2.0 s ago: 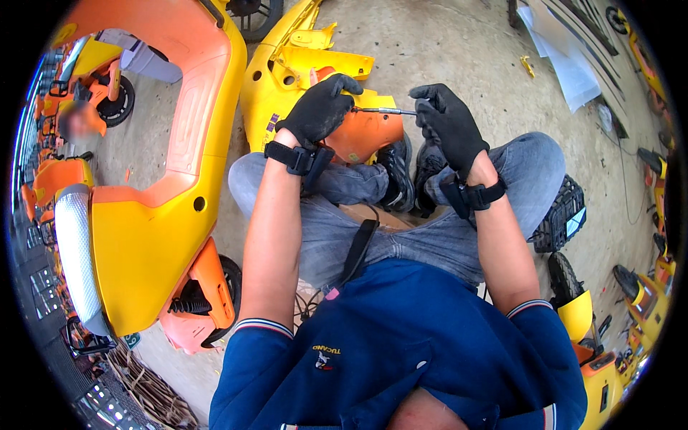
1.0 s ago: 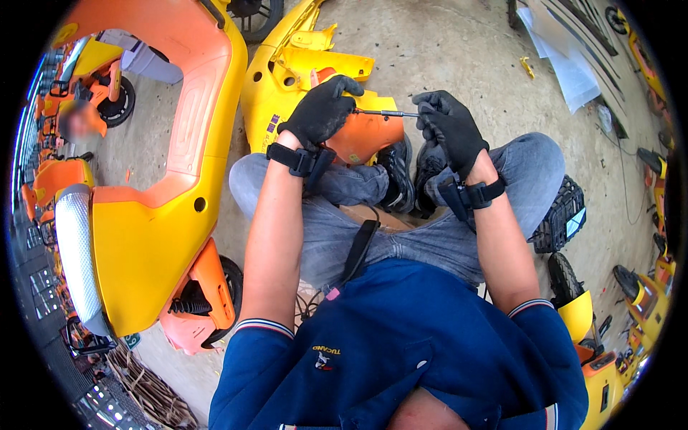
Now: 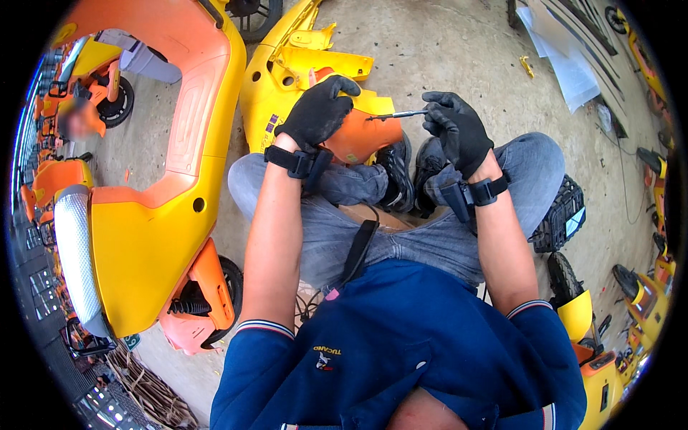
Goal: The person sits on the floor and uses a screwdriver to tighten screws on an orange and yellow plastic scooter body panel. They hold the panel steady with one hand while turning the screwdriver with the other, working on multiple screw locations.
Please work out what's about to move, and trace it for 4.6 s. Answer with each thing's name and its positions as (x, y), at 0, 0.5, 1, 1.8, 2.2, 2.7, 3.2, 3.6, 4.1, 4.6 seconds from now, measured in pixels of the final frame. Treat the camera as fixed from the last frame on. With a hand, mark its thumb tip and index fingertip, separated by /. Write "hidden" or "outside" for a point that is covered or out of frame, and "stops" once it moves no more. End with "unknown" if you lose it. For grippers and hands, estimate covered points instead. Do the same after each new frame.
metal screwdriver: (409, 114) (411, 104) (413, 101) (425, 115) (429, 117) (414, 98) (408, 103) stops
left hand: (346, 102)/(355, 94) (364, 112)/(364, 100) (359, 111)/(360, 106) (353, 86)/(345, 90) (351, 97)/(349, 91) (355, 101)/(353, 87) stops
right hand: (432, 109)/(425, 98) (435, 101)/(430, 94) (439, 94)/(434, 93) (448, 89)/(433, 97) (450, 89)/(437, 98) (432, 85)/(427, 86) (421, 89)/(419, 93) (422, 90)/(419, 93) (420, 97)/(416, 92) (415, 91)/(425, 103)

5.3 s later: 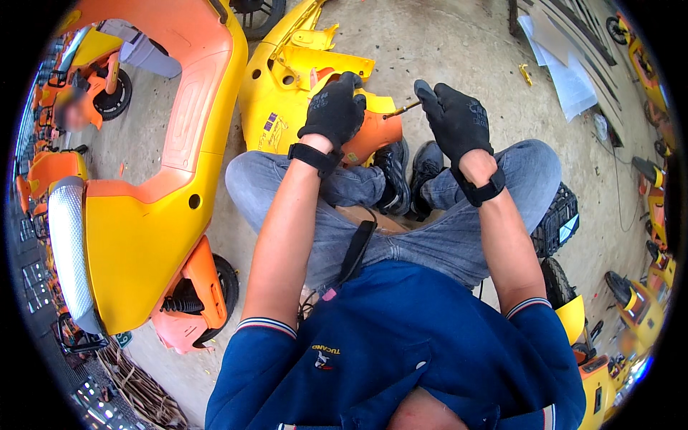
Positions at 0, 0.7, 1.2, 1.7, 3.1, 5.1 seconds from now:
right hand: (422, 92)/(434, 106) (418, 105)/(426, 103) (420, 92)/(433, 103) (421, 102)/(428, 102) (418, 95)/(434, 98) (421, 93)/(426, 88)

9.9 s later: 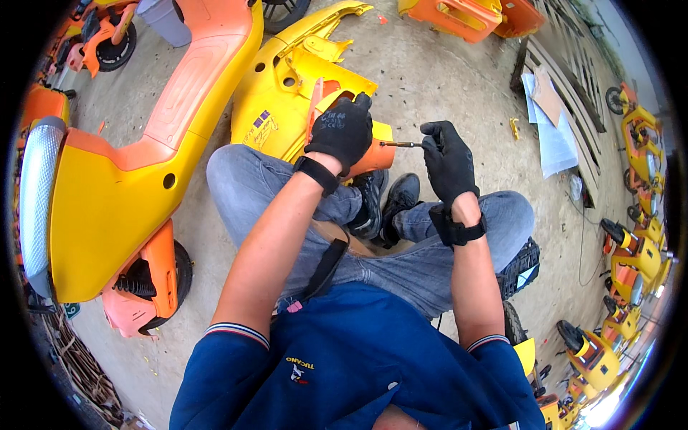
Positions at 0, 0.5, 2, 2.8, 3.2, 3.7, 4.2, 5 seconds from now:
metal screwdriver: (410, 144) (410, 145) (424, 131) (436, 153) (436, 170) (434, 190) (447, 182) (429, 154)
orange and yellow plastic scooter cover: (372, 147) (372, 146) (371, 147) (361, 148) (351, 112) (368, 99) (392, 108) (354, 125)
left hand: (366, 119)/(364, 108) (366, 117)/(364, 107) (365, 118)/(363, 108) (358, 114)/(359, 108) (306, 76)/(312, 67) (271, 88)/(279, 74) (318, 101)/(325, 96) (336, 117)/(356, 120)
right hand: (426, 142)/(428, 132) (427, 141)/(426, 135) (444, 129)/(442, 125) (456, 123)/(447, 123) (442, 126)/(434, 125) (456, 120)/(432, 129) (456, 117)/(459, 107) (425, 113)/(423, 117)

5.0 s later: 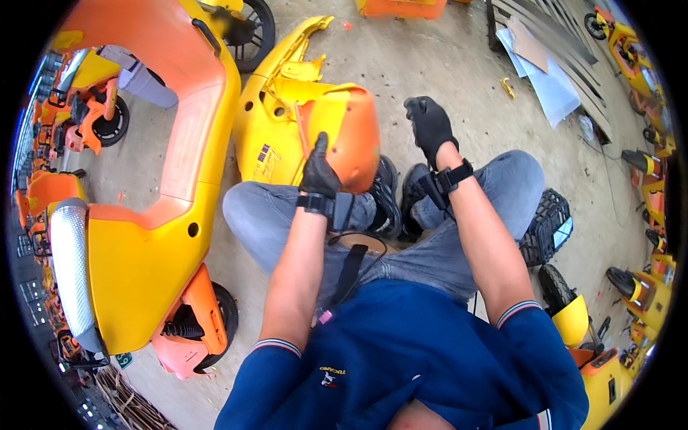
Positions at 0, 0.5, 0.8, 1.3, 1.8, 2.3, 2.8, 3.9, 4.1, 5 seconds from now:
metal screwdriver: (416, 140) (398, 127) (376, 142) (360, 150) (360, 148) (359, 141) stops
orange and yellow plastic scooter cover: (344, 135) (342, 120) (342, 121) (342, 120) (343, 122) (346, 120) stops
left hand: (324, 133)/(344, 130) (330, 133)/(345, 122) (333, 134)/(345, 124) (331, 135)/(344, 126) (345, 139)/(349, 131) (340, 135)/(353, 126) (342, 136)/(355, 129) (343, 134)/(349, 129) (343, 133)/(351, 128) (349, 136)/(352, 134)
right hand: (404, 103)/(405, 107) (411, 116)/(396, 123) (390, 143)/(381, 142) (372, 150)/(370, 150) (368, 149)/(371, 144) (372, 135)/(373, 121) (367, 138)/(374, 135) (367, 137)/(381, 134) stops

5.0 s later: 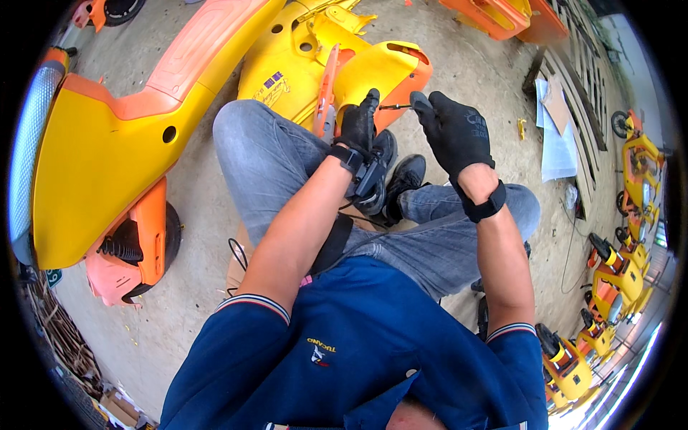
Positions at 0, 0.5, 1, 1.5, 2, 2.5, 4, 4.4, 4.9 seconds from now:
left hand: (378, 99)/(378, 99) (374, 94)/(376, 98) (379, 99)/(376, 100) (376, 109)/(373, 91) (375, 112)/(373, 91) (375, 115)/(374, 93) (377, 110)/(374, 92) (378, 113)/(375, 92) (381, 100)/(377, 98)
right hand: (417, 105)/(431, 115) (416, 113)/(424, 113) (422, 101)/(432, 108) (421, 105)/(430, 106) (423, 104)/(435, 109) (419, 105)/(427, 104) (423, 102)/(427, 97) (417, 101)/(420, 89) (418, 105)/(422, 94)

